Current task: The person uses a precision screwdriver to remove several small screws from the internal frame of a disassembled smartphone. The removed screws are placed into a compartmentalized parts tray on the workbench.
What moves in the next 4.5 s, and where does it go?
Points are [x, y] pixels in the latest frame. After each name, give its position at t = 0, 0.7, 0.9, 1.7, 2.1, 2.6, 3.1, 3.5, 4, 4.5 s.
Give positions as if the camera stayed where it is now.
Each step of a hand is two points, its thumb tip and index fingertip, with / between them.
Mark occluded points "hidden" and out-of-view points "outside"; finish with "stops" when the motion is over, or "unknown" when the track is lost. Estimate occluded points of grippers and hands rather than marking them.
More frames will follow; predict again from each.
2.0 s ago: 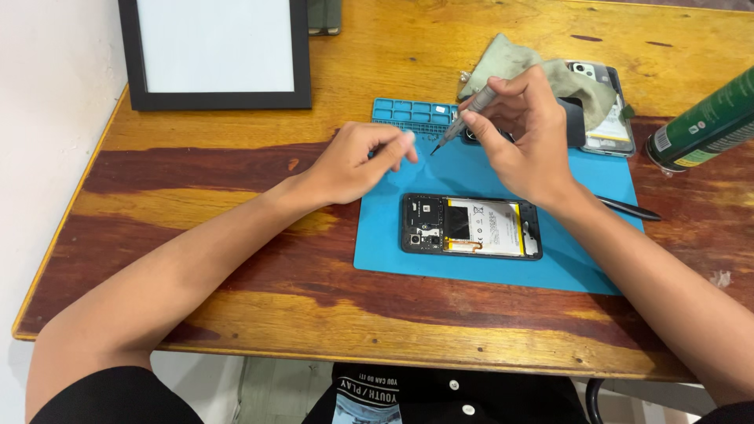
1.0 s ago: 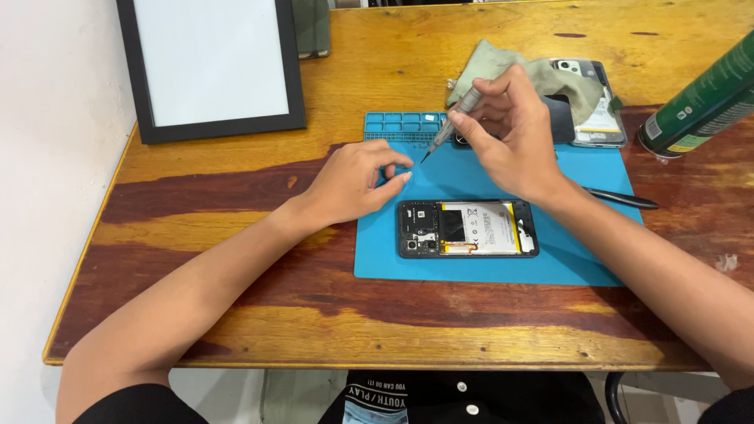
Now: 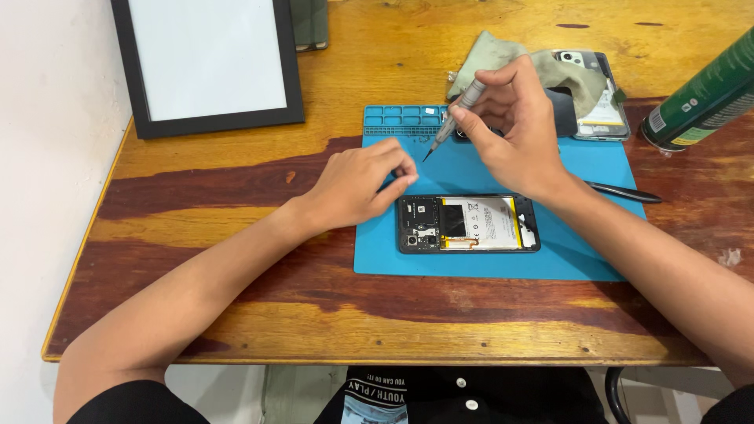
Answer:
gray precision screwdriver: [456, 114] [451, 123] [450, 125] [456, 115] [456, 115] [457, 114] [454, 115] [454, 115] [441, 140] [427, 159]
left hand: [412, 181]/[406, 177] [405, 151]/[397, 147] [409, 161]/[403, 158] [407, 150]/[406, 162] [408, 150]/[406, 163] [405, 147]/[405, 161] [406, 146]/[404, 160] [405, 149]/[403, 161] [401, 152]/[401, 191] [407, 168]/[398, 199]
right hand: [456, 111]/[483, 83] [454, 122]/[483, 94] [452, 126]/[481, 91] [464, 107]/[502, 90] [465, 110]/[502, 94] [468, 107]/[505, 92] [462, 112]/[500, 96] [463, 114]/[501, 99] [443, 142]/[470, 117] [427, 163]/[440, 133]

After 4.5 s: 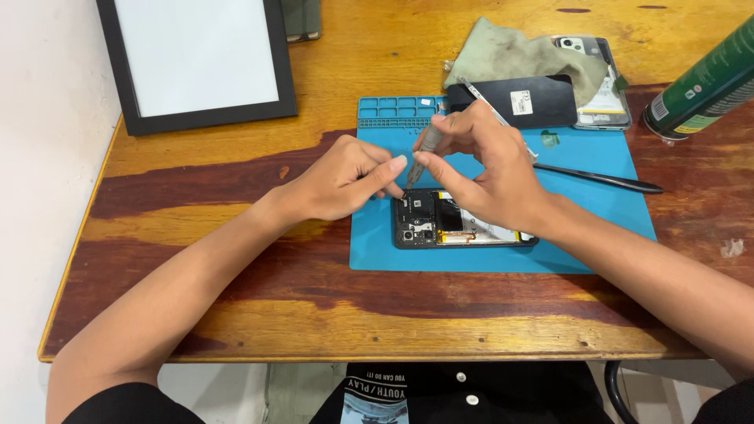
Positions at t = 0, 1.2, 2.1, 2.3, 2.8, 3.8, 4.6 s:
gray precision screwdriver: [424, 154] [421, 159] [419, 159] [419, 160] [418, 163] [409, 167] [426, 152]
left hand: [403, 164]/[395, 195] [397, 153]/[397, 196] [397, 152]/[396, 196] [394, 152]/[396, 197] [393, 143]/[396, 193] [387, 129]/[396, 180] [397, 159]/[407, 125]
right hand: [424, 159]/[437, 127] [423, 164]/[435, 129] [421, 168]/[432, 133] [421, 169]/[431, 135] [417, 172]/[430, 140] [414, 176]/[428, 161] [427, 161]/[451, 135]

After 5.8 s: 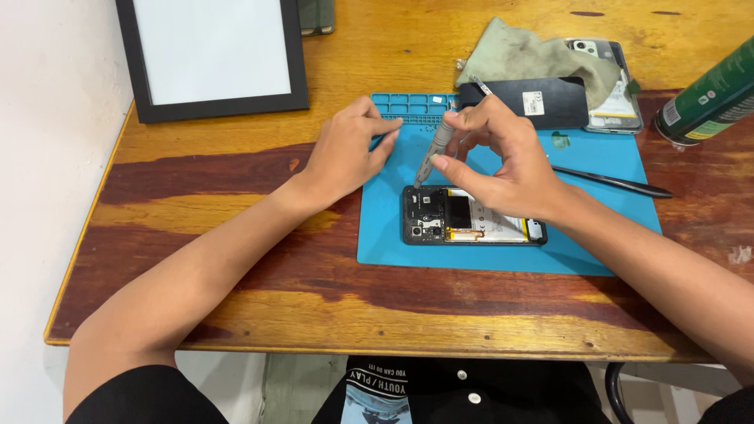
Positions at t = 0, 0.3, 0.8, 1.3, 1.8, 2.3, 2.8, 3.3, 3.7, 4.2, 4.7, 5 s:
gray precision screwdriver: [435, 150] [433, 151] [436, 141] [505, 129] [516, 150] [510, 152] [506, 150] [512, 149] [509, 153] [511, 149] [501, 149] [497, 150]
left hand: [396, 137]/[401, 122] [403, 135]/[400, 133] [405, 137]/[406, 137] [431, 173]/[434, 174] [441, 187]/[447, 192] [440, 183]/[448, 192] [442, 183]/[447, 177] [437, 176]/[444, 177] [440, 184]/[447, 186] [442, 189]/[448, 199] [443, 193]/[447, 199] [444, 198]/[446, 201]
right hand: [440, 164]/[447, 127] [440, 165]/[444, 126] [441, 152]/[460, 112] [517, 140]/[569, 94] [529, 157]/[586, 123] [520, 165]/[573, 134] [515, 161]/[568, 128] [523, 159]/[579, 129] [519, 166]/[572, 135] [518, 158]/[574, 124] [512, 158]/[557, 125] [505, 156]/[548, 129]

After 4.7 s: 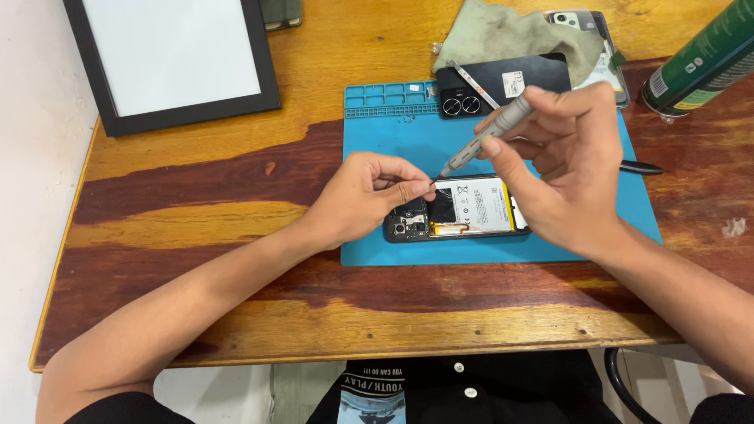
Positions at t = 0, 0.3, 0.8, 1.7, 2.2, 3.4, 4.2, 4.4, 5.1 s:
gray precision screwdriver: [482, 139] [478, 139] [481, 131] [482, 135] [485, 141] [484, 139] [459, 166] [453, 173] [447, 176]
left hand: [427, 187]/[432, 191] [428, 192]/[432, 193] [423, 177]/[434, 176] [415, 197]/[409, 193] [420, 179]/[426, 192] [417, 170]/[427, 186] [423, 189]/[422, 206] [421, 186]/[421, 206] [385, 125]/[387, 142]
right hand: [495, 147]/[539, 110] [488, 145]/[530, 114] [489, 135]/[531, 110] [488, 141]/[534, 108] [493, 146]/[544, 103] [492, 149]/[544, 115] [462, 176]/[484, 137] [452, 187]/[472, 148] [466, 197]/[480, 174]

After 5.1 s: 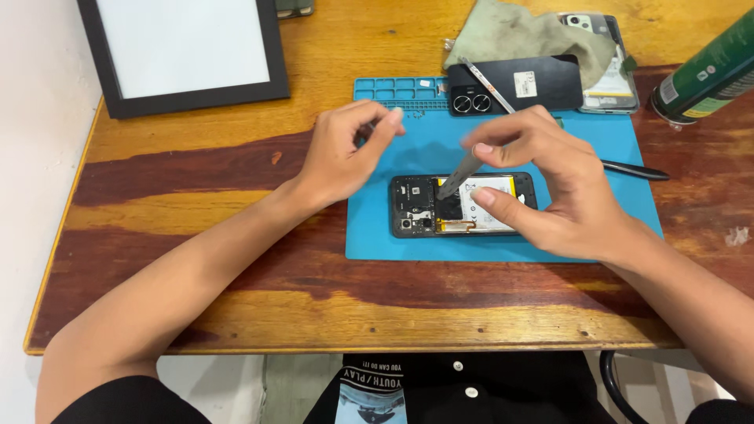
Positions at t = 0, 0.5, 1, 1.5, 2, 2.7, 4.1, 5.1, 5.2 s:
gray precision screwdriver: [459, 172] [459, 175] [462, 172] [465, 164] [474, 168] [487, 165] [522, 171] [494, 151] [490, 153]
left hand: [397, 118]/[397, 135] [412, 123]/[403, 117] [419, 108]/[412, 110] [396, 136]/[394, 140] [422, 172]/[414, 169] [418, 172]/[428, 173] [426, 182]/[437, 186] [425, 197]/[443, 178] [424, 205]/[436, 189]
right hand: [478, 193]/[494, 171] [474, 200]/[483, 168] [472, 204]/[483, 159] [471, 198]/[483, 146] [476, 185]/[505, 148] [491, 179]/[528, 142] [524, 173]/[618, 152] [497, 160]/[545, 128] [495, 163]/[541, 131]

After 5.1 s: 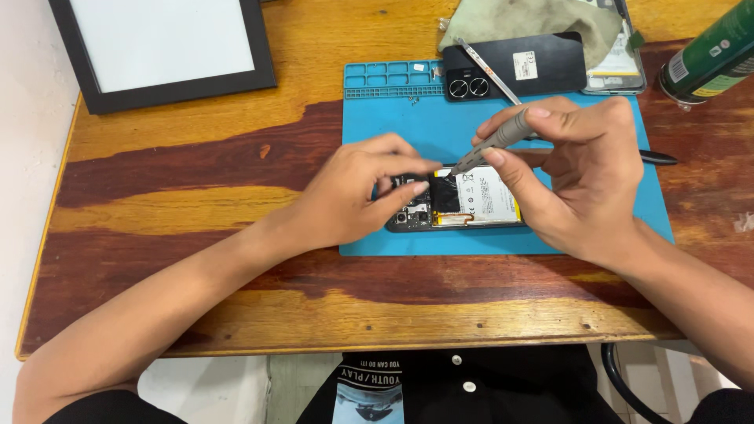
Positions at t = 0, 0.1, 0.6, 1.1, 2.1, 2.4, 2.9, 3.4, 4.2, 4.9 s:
left hand: [420, 193]/[438, 172] [419, 200]/[432, 184] [429, 200]/[425, 194] [426, 182]/[433, 188] [428, 184]/[433, 192] [427, 183]/[433, 191] [428, 182]/[433, 192] [430, 183]/[432, 197] [433, 188]/[437, 188] [426, 189]/[435, 197]
right hand: [494, 154]/[543, 120] [492, 157]/[538, 123] [490, 153]/[541, 119] [504, 152]/[575, 117] [501, 151]/[570, 116] [501, 151]/[567, 122] [500, 143]/[567, 110] [501, 143]/[559, 115] [502, 125]/[556, 98] [494, 137]/[539, 105]

